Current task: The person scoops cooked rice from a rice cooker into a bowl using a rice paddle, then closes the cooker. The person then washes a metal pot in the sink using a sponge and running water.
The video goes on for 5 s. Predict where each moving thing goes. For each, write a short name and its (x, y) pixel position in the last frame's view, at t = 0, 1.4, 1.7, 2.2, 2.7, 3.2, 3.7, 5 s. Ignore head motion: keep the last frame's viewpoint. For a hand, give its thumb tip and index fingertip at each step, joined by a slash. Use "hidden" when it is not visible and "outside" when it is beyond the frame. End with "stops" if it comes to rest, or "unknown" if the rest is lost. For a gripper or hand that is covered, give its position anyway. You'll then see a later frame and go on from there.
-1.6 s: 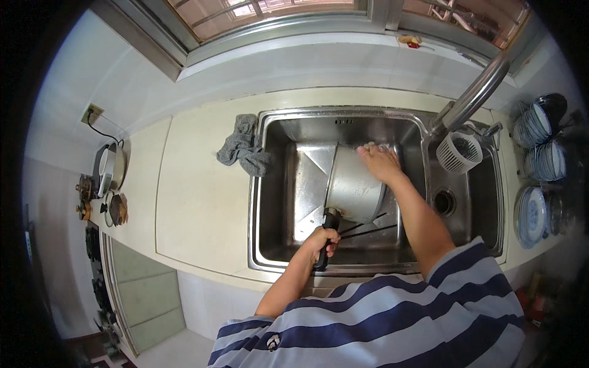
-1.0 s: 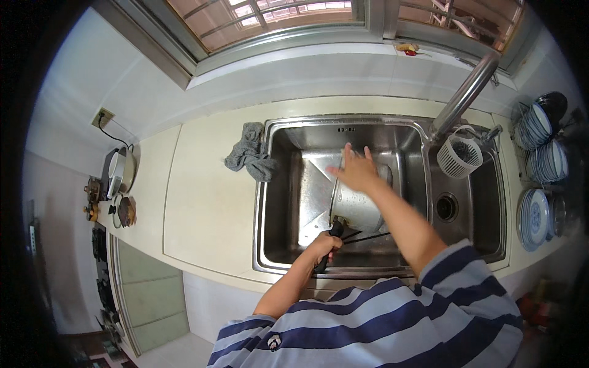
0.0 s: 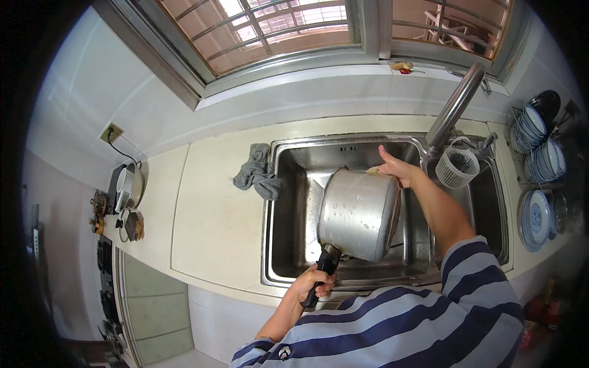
metal pot with black handle: (359, 214) (342, 199) (349, 209) (340, 209) (330, 205) (319, 191) (319, 203) (358, 189)
yellow sponge: (375, 171) (360, 215) (363, 170) (361, 167) (372, 220) (354, 199) (353, 191) hidden
left hand: (329, 279)/(334, 272) (341, 257)/(334, 259) (342, 264)/(337, 264) (327, 271)/(325, 269) (323, 266)/(333, 258) (331, 258)/(338, 251) (323, 273)/(326, 265) (322, 250)/(311, 233)
right hand: (381, 147)/(366, 177) (363, 237)/(364, 215) (360, 187)/(355, 171) (364, 178)/(354, 169) (372, 211)/(364, 214) (355, 219)/(353, 200) (364, 208)/(355, 194) (359, 225)/(347, 220)

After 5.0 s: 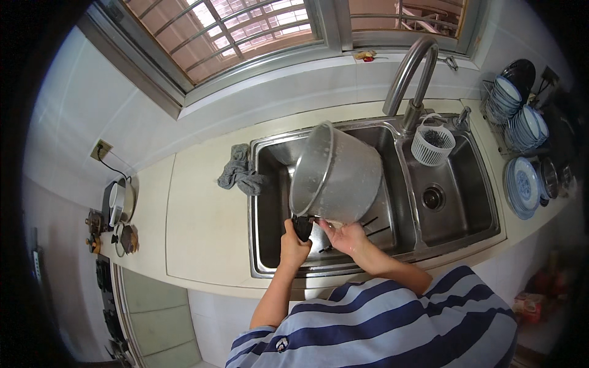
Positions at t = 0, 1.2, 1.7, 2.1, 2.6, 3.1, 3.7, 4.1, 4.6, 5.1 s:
metal pot with black handle: (336, 176) (346, 192) stops
curved metal faucet: (415, 59) (415, 59) (415, 59) (415, 59) (415, 59) (415, 59) (415, 59) (415, 59) (401, 49) (407, 54)
left hand: (307, 238)/(295, 223) (311, 231)/(308, 211) (343, 176)/(351, 177) (347, 180)/(353, 179) (347, 179)/(356, 180) (341, 189)/(352, 193) (341, 183)/(349, 179) (348, 166)/(354, 167) (360, 177)/(357, 178) (330, 168)/(340, 167)
right hand: (341, 211)/(329, 207) (443, 108)/(439, 117) (363, 171)/(355, 176) (359, 172)/(358, 180) (354, 175)/(350, 179) (327, 207)/(332, 205) (352, 167)/(347, 175) (339, 172)/(339, 176) (391, 95)/(385, 92) (344, 154)/(344, 164)

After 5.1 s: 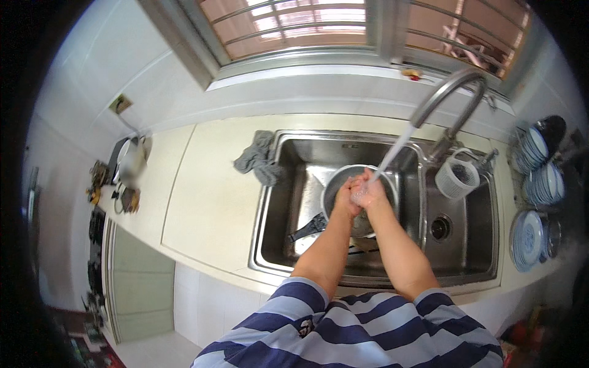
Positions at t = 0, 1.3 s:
metal pot with black handle: (358, 200) (364, 184)
left hand: (350, 176)/(360, 177) (388, 184)/(383, 179)
right hand: (367, 165)/(365, 175) (374, 172)/(377, 163)

